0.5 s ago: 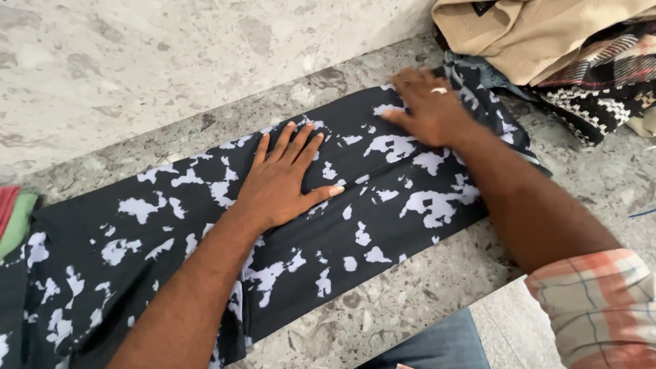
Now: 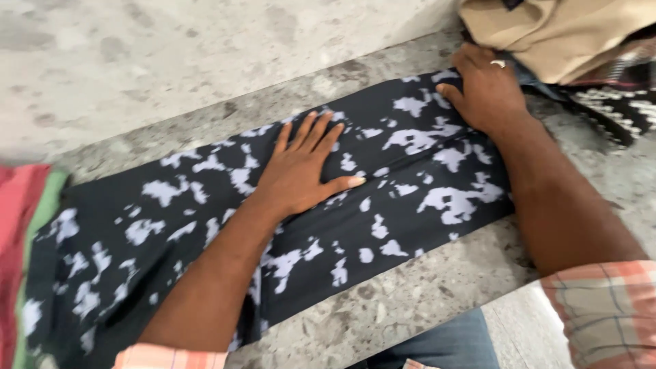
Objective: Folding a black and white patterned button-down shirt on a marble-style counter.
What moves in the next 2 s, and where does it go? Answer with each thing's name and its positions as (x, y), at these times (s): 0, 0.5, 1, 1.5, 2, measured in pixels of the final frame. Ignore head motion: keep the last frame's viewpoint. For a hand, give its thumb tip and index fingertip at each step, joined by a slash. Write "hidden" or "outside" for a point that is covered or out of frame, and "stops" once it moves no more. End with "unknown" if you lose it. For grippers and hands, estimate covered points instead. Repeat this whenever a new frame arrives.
left hand: (355, 183)/(338, 124) (188, 218)/(202, 208) (150, 216)/(184, 220) (131, 194)/(134, 215) (114, 213)/(97, 210)
right hand: (441, 88)/(452, 59) (272, 255)/(244, 249) (225, 267)/(223, 269) (218, 198)/(214, 172) (223, 200)/(213, 189)

